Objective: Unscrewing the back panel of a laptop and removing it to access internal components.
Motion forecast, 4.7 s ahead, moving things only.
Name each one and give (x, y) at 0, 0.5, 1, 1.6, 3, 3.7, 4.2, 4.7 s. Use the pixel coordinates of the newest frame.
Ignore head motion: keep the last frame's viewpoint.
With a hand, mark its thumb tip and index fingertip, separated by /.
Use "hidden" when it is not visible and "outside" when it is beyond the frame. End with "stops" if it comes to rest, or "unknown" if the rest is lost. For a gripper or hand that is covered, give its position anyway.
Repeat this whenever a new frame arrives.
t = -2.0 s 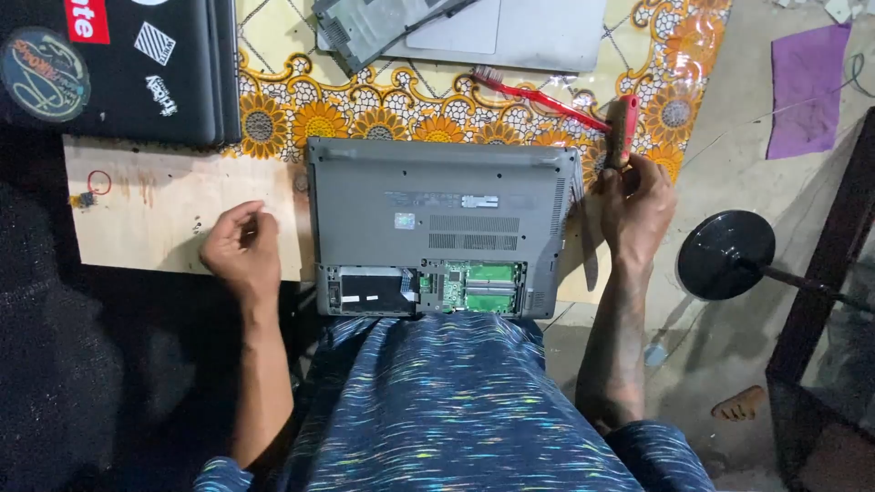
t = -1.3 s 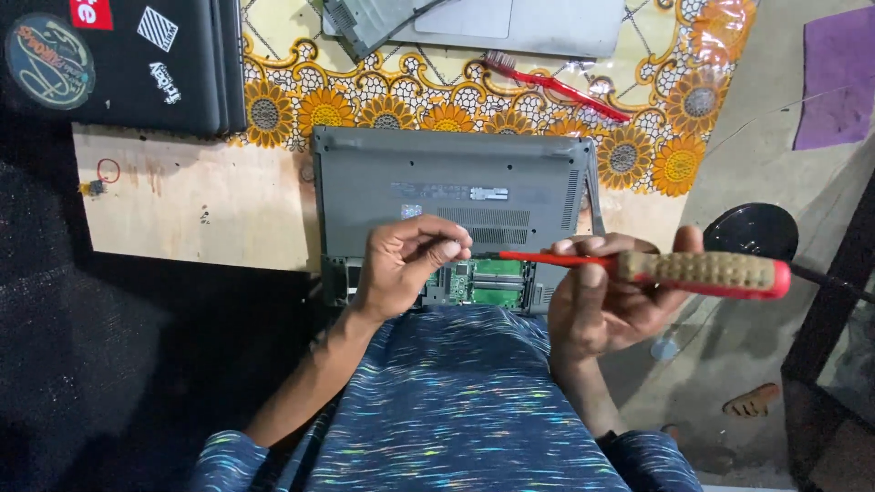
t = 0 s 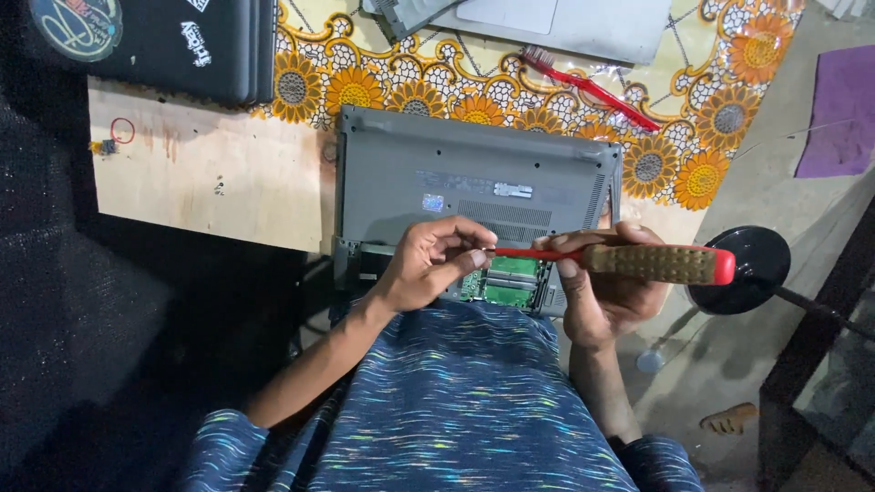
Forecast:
red and brown screwdriver: (599, 258) (580, 241) (587, 245) (579, 233) (590, 180) (474, 150) (426, 145) (414, 161)
left hand: (484, 254)/(493, 237) (477, 253)/(486, 231) (476, 249)/(482, 231) (476, 257)/(484, 242) (424, 130)/(430, 114) (409, 128)/(420, 119) (408, 132)/(417, 121) (422, 129)/(426, 119)
right hand: (556, 258)/(616, 227) (538, 244)/(596, 209) (544, 247)/(603, 213) (533, 243)/(583, 208) (555, 182)/(608, 161) (458, 160)/(479, 131) (429, 149)/(444, 137) (413, 154)/(455, 146)

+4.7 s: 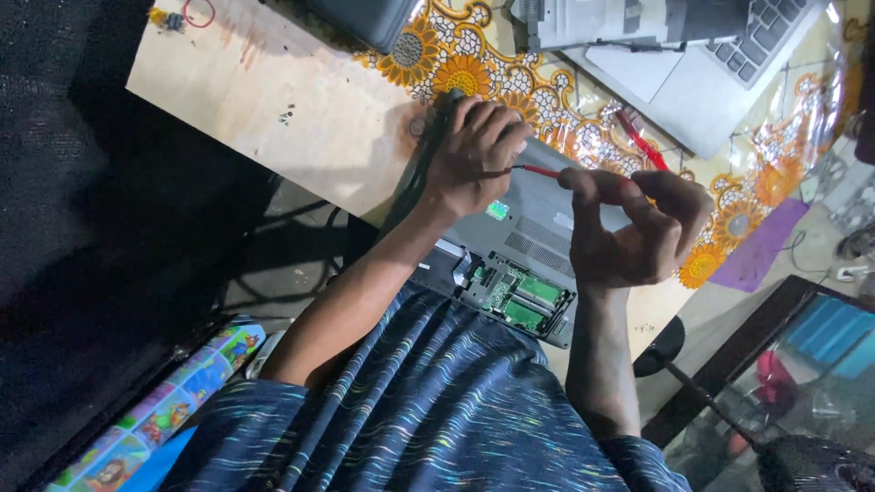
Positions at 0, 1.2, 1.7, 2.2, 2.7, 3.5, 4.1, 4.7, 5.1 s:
red and brown screwdriver: (574, 179) (563, 163) (571, 158) (557, 147) (561, 156) (562, 167) (567, 166) (569, 153) (558, 157)
right hand: (578, 173)/(624, 181) (557, 166)/(597, 164) (570, 131)/(599, 140) (558, 112)/(583, 123) (572, 120)/(597, 142) (547, 165)/(584, 165) (566, 166)/(604, 153) (540, 158)/(588, 118) (533, 165)/(547, 147)

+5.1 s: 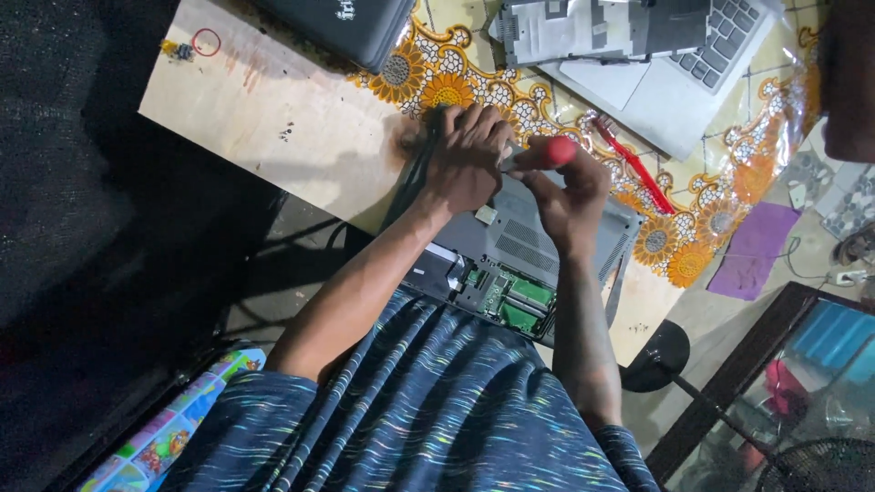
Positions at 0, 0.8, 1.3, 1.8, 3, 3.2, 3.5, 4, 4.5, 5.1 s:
red and brown screwdriver: (536, 157) (533, 156) (534, 158) (549, 166) (544, 195) (524, 192) (554, 182) (541, 205) (552, 180) (548, 157)
left hand: (504, 149)/(504, 143) (501, 149)/(504, 142) (511, 155)/(507, 137) (510, 141)/(506, 131) (498, 157)/(508, 139) (513, 149)/(507, 140) (499, 151)/(508, 133) (522, 157)/(511, 133) (504, 149)/(508, 144) (505, 145)/(505, 142)
right hand: (513, 166)/(525, 149) (510, 162)/(514, 159) (503, 165)/(513, 159) (520, 170)/(526, 160) (532, 186)/(527, 180) (518, 182)/(514, 180) (527, 177)/(534, 180) (515, 178)/(519, 187) (501, 176)/(517, 183) (534, 160)/(552, 125)

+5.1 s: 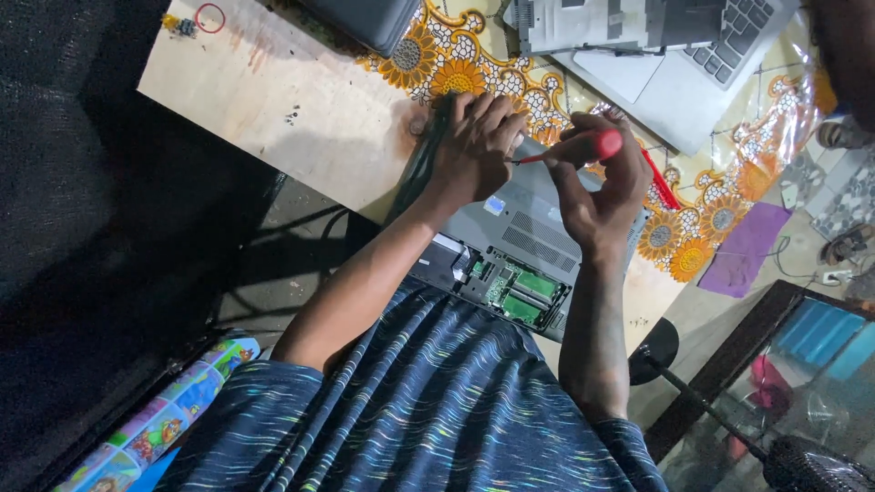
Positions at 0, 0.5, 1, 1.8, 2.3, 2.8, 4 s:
red and brown screwdriver: (566, 150) (572, 157) (555, 139) (566, 156) (578, 168) (588, 175) (592, 202)
right hand: (552, 152)/(572, 117) (564, 161)/(585, 125) (523, 152)/(537, 142) (532, 160)/(529, 149) (534, 165)/(542, 160) (540, 165)/(547, 161) (550, 187)/(566, 184)

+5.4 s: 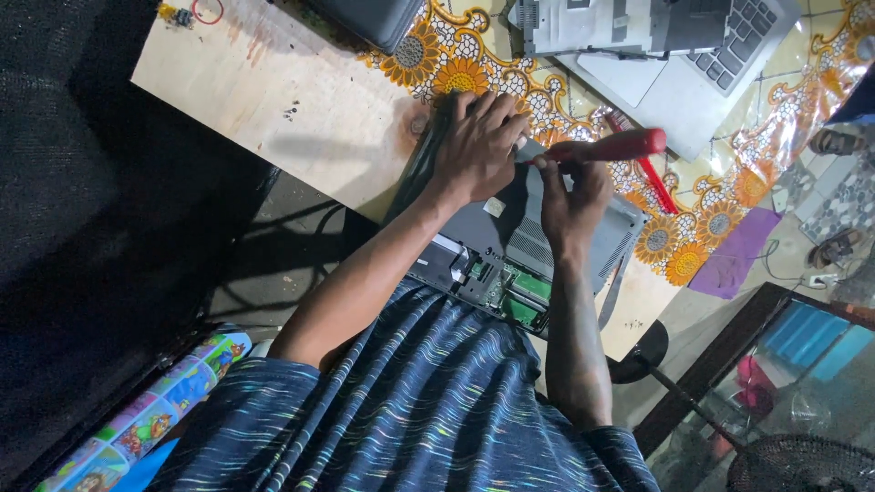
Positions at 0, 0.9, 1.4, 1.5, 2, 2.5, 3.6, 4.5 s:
red and brown screwdriver: (589, 152) (581, 157) (583, 157) (583, 161) (572, 213) (658, 218) (717, 183) (717, 183)
dark gray laptop with exposed circuit board: (518, 221) (518, 221) (518, 221) (518, 221) (518, 221) (518, 221) (518, 221) (529, 243)
left hand: (505, 140)/(518, 136) (512, 141)/(517, 137) (514, 139)/(519, 133) (513, 140)/(522, 131) (516, 141)/(525, 138) (527, 145)/(524, 133) (525, 163)/(517, 136) (539, 175)/(534, 151)
right hand: (539, 154)/(552, 151) (533, 156)/(546, 152) (537, 157)/(549, 155) (538, 157)/(544, 160) (568, 235)/(568, 219) (650, 241)/(660, 224) (637, 247)/(659, 240) (607, 277)/(614, 275)

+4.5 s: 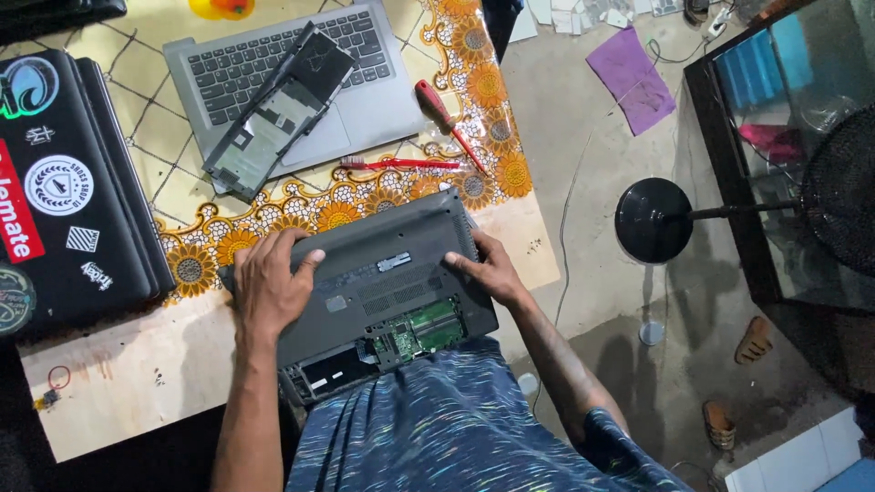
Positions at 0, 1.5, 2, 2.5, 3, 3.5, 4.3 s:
dark gray laptop with exposed circuit board: (369, 291) (396, 270) (360, 290) (481, 217) (390, 281) (367, 289) (368, 292)
left hand: (321, 250)/(308, 239) (204, 217)/(237, 179) (237, 219)/(265, 204) (205, 245)/(228, 256) (239, 262)/(255, 287) (248, 279)/(253, 318) (262, 284)/(240, 285)
right hand: (437, 256)/(446, 247) (510, 349)/(499, 355) (390, 415)/(351, 391) (568, 306)/(591, 288) (471, 277)/(471, 234) (424, 252)/(441, 220) (435, 246)/(454, 216)

